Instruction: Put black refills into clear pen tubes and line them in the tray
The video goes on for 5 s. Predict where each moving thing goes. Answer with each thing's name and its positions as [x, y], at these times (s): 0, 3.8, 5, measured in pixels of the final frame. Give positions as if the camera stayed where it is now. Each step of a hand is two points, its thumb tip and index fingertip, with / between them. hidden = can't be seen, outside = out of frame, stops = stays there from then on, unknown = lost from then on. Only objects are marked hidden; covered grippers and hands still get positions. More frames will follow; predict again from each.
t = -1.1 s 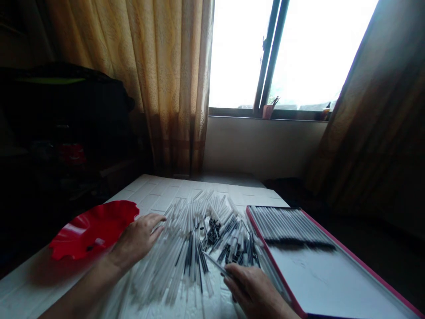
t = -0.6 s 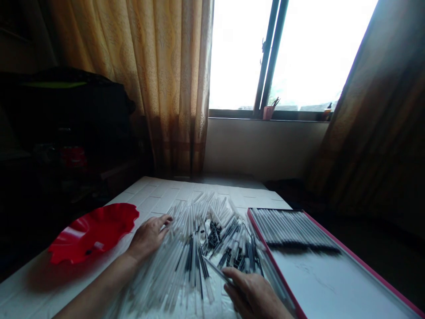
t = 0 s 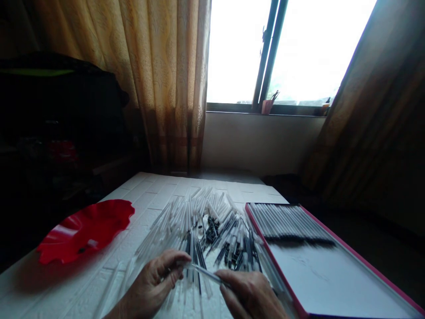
right hand: [223, 287]/[215, 295] [242, 220]/[237, 220] [211, 256]/[208, 260]

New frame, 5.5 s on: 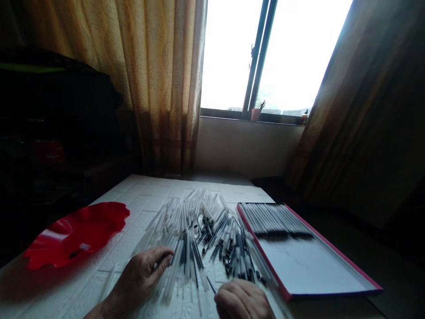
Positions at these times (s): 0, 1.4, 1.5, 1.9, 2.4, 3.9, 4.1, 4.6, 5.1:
black refill: [212, 286] hidden hidden [231, 243] [230, 244] hidden hidden hidden hidden
clear pen tube: hidden hidden [190, 233] [192, 234] [193, 235] [225, 252] [224, 267] [216, 251] [201, 235]
left hand: [171, 258]/[174, 259] [193, 245]/[197, 230] [194, 240]/[195, 230] [187, 232]/[182, 230] [188, 233]/[184, 231] [207, 243]/[204, 239] [216, 259]/[215, 250] [197, 232]/[196, 238] [200, 241]/[201, 247]
right hand: [226, 292]/[218, 307] [249, 256]/[245, 257] [249, 256]/[245, 256] [258, 249]/[254, 248] [257, 249]/[254, 248] [247, 250]/[242, 249] [244, 250]/[239, 252] [222, 249]/[216, 250] [210, 247]/[205, 248]

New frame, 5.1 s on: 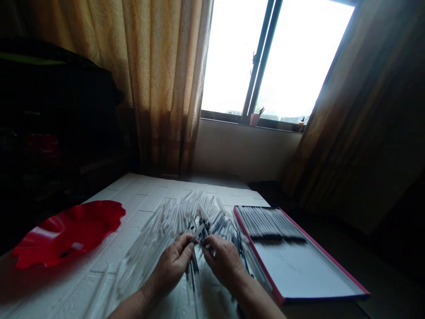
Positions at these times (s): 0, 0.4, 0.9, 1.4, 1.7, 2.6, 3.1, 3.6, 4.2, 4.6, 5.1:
clear pen tube: [198, 237] [210, 253] [212, 258] [211, 260] [212, 261] stops
left hand: [197, 243]/[197, 249] [203, 263]/[208, 265] [203, 267]/[209, 267] [202, 268]/[210, 268] [202, 271]/[210, 268] [201, 270]/[210, 268] [202, 272]/[209, 272] [203, 273]/[209, 272] [202, 271]/[209, 270] [203, 275]/[210, 274] [202, 272]/[208, 275]
right hand: [206, 250]/[201, 250] [226, 250]/[220, 246] [224, 254]/[221, 252] [225, 257]/[221, 258] [225, 255]/[225, 265] [224, 258]/[224, 265] [224, 255]/[228, 268] [223, 255]/[232, 271] [225, 261]/[225, 264] [224, 256]/[235, 274] [224, 261]/[225, 267]

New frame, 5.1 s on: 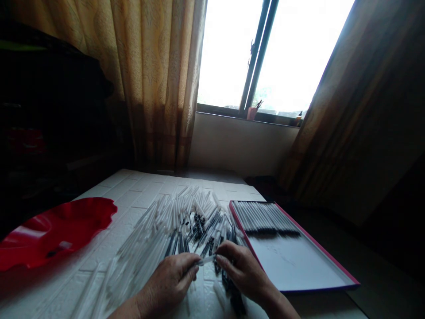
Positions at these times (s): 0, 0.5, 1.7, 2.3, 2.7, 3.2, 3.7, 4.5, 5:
clear pen tube: [207, 260] [206, 266] [230, 227] [218, 242] [211, 253] [207, 262] [204, 270] [206, 269] [206, 275]
left hand: [195, 268]/[201, 271] [200, 275]/[208, 271] [182, 247]/[187, 247] [198, 277]/[206, 275] [188, 252]/[192, 249] [193, 266]/[198, 261] [194, 273]/[198, 278] [197, 271]/[184, 285] [198, 278]/[184, 287]
right hand: [217, 257]/[218, 263] [214, 261]/[209, 257] [233, 233]/[226, 230] [224, 248]/[218, 253] [218, 256]/[216, 268] [215, 268]/[213, 276] [214, 276]/[226, 291] [216, 275]/[231, 288] [216, 280]/[229, 297]

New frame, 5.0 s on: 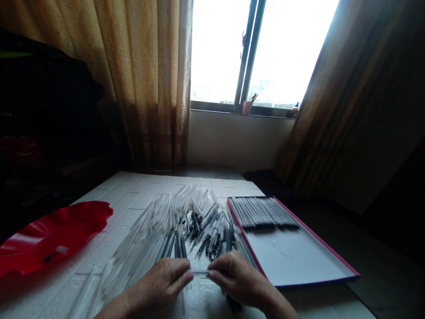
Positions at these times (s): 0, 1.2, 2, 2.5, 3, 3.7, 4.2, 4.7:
clear pen tube: [201, 272] [273, 208] [276, 210] hidden hidden hidden hidden hidden
bunch of clear pen tubes: [192, 198] [192, 198] [192, 198] [192, 198] [192, 198] [194, 196] [194, 205] [189, 221]
left hand: [193, 275]/[179, 284] [193, 273]/[192, 282] [193, 274]/[193, 284] [187, 247]/[184, 258] [168, 225]/[170, 232] [187, 188]/[186, 184] [193, 202]/[193, 199] [181, 225]/[183, 215]
right hand: [210, 276]/[224, 292] [269, 207]/[271, 207] [272, 206]/[274, 205] [231, 209]/[232, 212] [197, 206]/[200, 199] [205, 193]/[207, 190] [194, 208]/[196, 202] [195, 229]/[195, 223]

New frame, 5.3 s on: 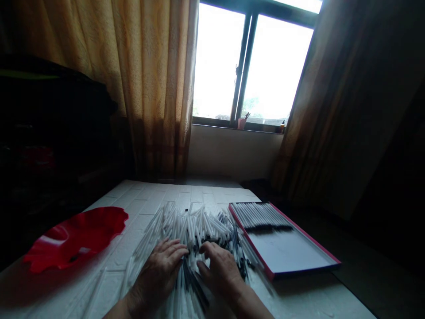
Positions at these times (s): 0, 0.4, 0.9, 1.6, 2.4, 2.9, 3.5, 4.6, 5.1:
clear pen tube: hidden [209, 234] [194, 256] [188, 261] [189, 264] [191, 260] [188, 259] [181, 250] [177, 247]
black refill: [207, 284] [207, 284] [207, 284] [211, 271] [212, 254] [211, 265] [210, 278] [210, 268] [210, 268]
left hand: [176, 259]/[188, 254] [183, 262]/[192, 256] [186, 267]/[191, 259] [182, 267]/[185, 261] [183, 269]/[185, 267] [186, 266]/[188, 263] [184, 265]/[185, 263] [176, 258]/[177, 252] [174, 255]/[175, 250]
right hand: [203, 263]/[200, 257] [220, 234]/[219, 240] [208, 257]/[205, 260] [229, 265]/[227, 272] [226, 250]/[225, 257] [213, 283]/[204, 245] [230, 298]/[224, 297] [223, 248]/[223, 262] [234, 252]/[229, 257]

